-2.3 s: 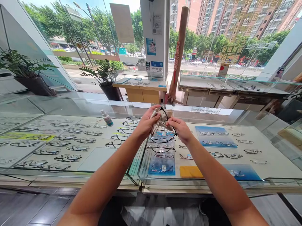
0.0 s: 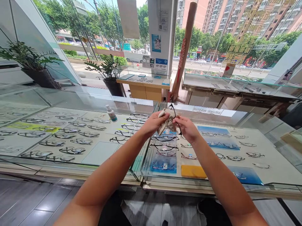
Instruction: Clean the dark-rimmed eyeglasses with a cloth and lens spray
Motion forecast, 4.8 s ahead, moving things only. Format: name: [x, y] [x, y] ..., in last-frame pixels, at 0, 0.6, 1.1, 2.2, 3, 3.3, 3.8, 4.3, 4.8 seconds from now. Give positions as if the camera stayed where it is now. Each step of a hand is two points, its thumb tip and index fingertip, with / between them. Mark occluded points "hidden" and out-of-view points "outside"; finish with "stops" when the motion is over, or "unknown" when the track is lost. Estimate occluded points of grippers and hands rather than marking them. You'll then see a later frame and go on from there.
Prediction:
dark-rimmed eyeglasses: [173, 118] [170, 118] [169, 118] [175, 114] [174, 113] [170, 86] [184, 64] [184, 70] [186, 69]
beige cleaning cloth: [165, 119] [163, 118] [163, 119] [160, 114] [154, 113] [144, 90] [147, 75] [151, 76] [150, 74]
left hand: [172, 115]/[171, 118] [172, 112]/[169, 118] [167, 108]/[168, 113] [174, 119]/[168, 102] [171, 116]/[162, 101] [166, 90]/[149, 71] [176, 75]/[156, 49] [178, 77]/[160, 63] [176, 77]/[164, 61]
right hand: [174, 118]/[173, 123] [169, 121]/[169, 125] [171, 120]/[171, 124] [179, 116]/[180, 121] [196, 105]/[196, 112] [202, 88]/[199, 97] [195, 86]/[219, 54] [196, 83]/[212, 66] [198, 82]/[212, 64]

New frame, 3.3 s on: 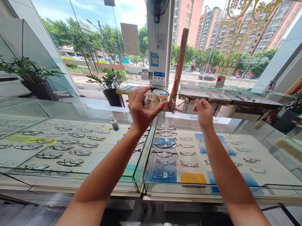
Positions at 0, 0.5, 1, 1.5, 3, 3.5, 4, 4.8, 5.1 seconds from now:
dark-rimmed eyeglasses: [170, 99] [180, 84] [181, 87] stops
beige cleaning cloth: [148, 102] [153, 92] [155, 92] [154, 91] [155, 91] [155, 91] [158, 92] stops
left hand: [167, 102]/[153, 88] [175, 91]/[160, 74] [177, 93]/[162, 82] [175, 92]/[165, 80] [172, 92]/[164, 84] [174, 92]/[163, 82] [176, 93]/[165, 84] stops
right hand: [196, 99]/[194, 106] [190, 99]/[205, 78] [191, 97]/[201, 84] [192, 96]/[202, 82] [193, 95]/[199, 80] [194, 96]/[198, 81] stops

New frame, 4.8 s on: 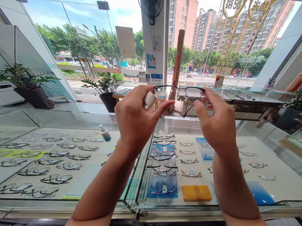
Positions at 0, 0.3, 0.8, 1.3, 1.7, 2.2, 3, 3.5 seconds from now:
dark-rimmed eyeglasses: [179, 92] [179, 92] [176, 91] [176, 91] [177, 91] [177, 90] [178, 88] [176, 86]
beige cleaning cloth: [151, 100] [151, 100] [142, 97] [142, 97] [143, 97] [143, 97] [145, 98] [148, 99]
left hand: [172, 101]/[158, 91] [174, 102]/[158, 91] [165, 98]/[154, 89] [166, 99]/[155, 94] [167, 98]/[154, 88] [168, 98]/[154, 88] [170, 98]/[154, 81] [170, 98]/[153, 75]
right hand: [196, 102]/[199, 87] [195, 102]/[200, 86] [193, 102]/[198, 84] [194, 102]/[198, 84] [194, 102]/[198, 84] [194, 102]/[198, 84] [195, 103]/[203, 81] [194, 101]/[204, 73]

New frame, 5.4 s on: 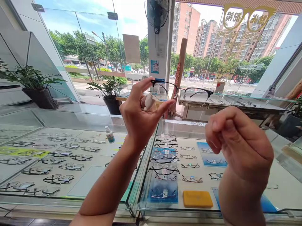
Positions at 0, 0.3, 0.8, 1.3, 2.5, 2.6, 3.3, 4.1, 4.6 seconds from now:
dark-rimmed eyeglasses: [180, 92] [180, 91] [184, 95] [184, 97] [182, 108] [183, 108] [186, 109] [158, 116] [141, 132]
beige cleaning cloth: [150, 103] [149, 103] [152, 105] [154, 107] [164, 112] [165, 112] [164, 111] [149, 111] [136, 127]
left hand: [173, 107]/[153, 78] [174, 105]/[153, 78] [175, 107]/[158, 84] [174, 106]/[156, 82] [182, 117]/[177, 94] [183, 118]/[178, 95] [185, 118]/[175, 93] [159, 116]/[155, 118] [136, 133]/[137, 131]
right hand: [224, 126]/[217, 142] [222, 98]/[213, 116] [217, 97]/[207, 95] [216, 96]/[209, 98] [189, 110]/[187, 113] [188, 112]/[187, 115] [187, 111]/[185, 114] [186, 110]/[183, 114] unknown

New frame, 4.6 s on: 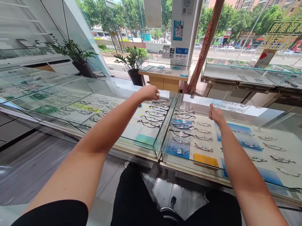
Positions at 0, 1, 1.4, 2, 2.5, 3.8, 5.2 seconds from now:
beige cleaning cloth: [157, 95] [173, 106] [180, 111] [224, 133] [228, 138] [232, 137] [232, 137]
white wooden drawer: hidden hidden hidden [128, 157] [128, 157] [115, 168] [112, 177]
left hand: [156, 101]/[157, 99] [163, 103]/[163, 99] [184, 104]/[181, 105] [186, 151]/[181, 150] [143, 160]/[144, 161] [132, 185]/[123, 184] [167, 155]/[162, 154]

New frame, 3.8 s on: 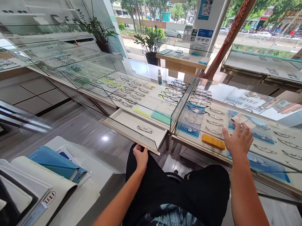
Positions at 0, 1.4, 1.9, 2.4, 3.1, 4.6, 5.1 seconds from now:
bunch of thin-framed eyeglasses: [197, 109] [197, 109] [200, 107] [199, 109] [149, 137] [162, 112] [165, 113]
left hand: [147, 146]/[140, 145] [183, 122]/[178, 121] [194, 109]/[194, 108] [194, 108]/[193, 110] [150, 134]/[150, 136] [162, 112]/[164, 111] [166, 115]/[167, 114]
right hand: [225, 128]/[233, 123] [228, 91]/[223, 99] unknown

